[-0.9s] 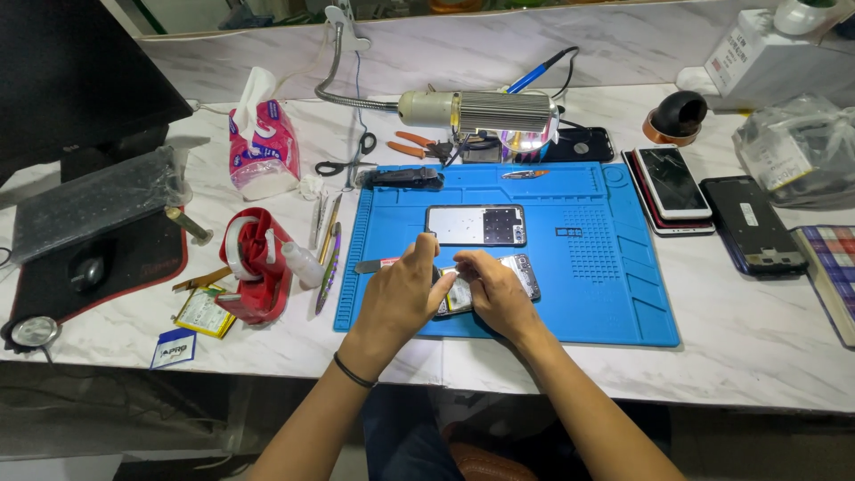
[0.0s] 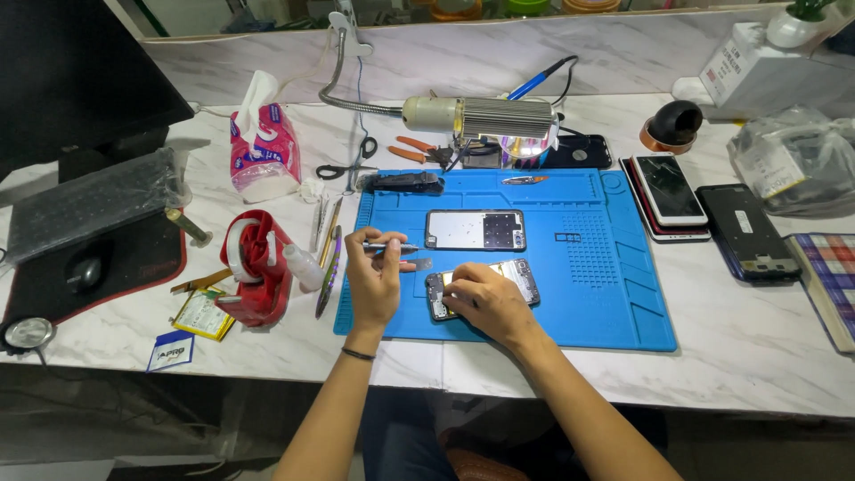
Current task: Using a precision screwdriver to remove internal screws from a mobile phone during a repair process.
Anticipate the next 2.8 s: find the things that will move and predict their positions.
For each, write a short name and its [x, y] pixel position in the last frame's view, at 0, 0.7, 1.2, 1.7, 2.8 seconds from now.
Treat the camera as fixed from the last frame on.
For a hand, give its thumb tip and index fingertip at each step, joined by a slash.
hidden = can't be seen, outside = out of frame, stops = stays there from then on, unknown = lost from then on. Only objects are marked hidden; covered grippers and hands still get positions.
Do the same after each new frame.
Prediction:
precision screwdriver: [389, 247] [379, 249] [376, 249] [382, 255] [430, 293]
left hand: [391, 240]/[380, 234] [382, 241]/[370, 239] [379, 241]/[367, 238] [385, 247]/[368, 238] [442, 298]/[434, 282]
right hand: [447, 298]/[448, 293] [455, 299]/[448, 294] [469, 228]/[473, 227] [474, 250]/[454, 247] [477, 274]/[454, 259]

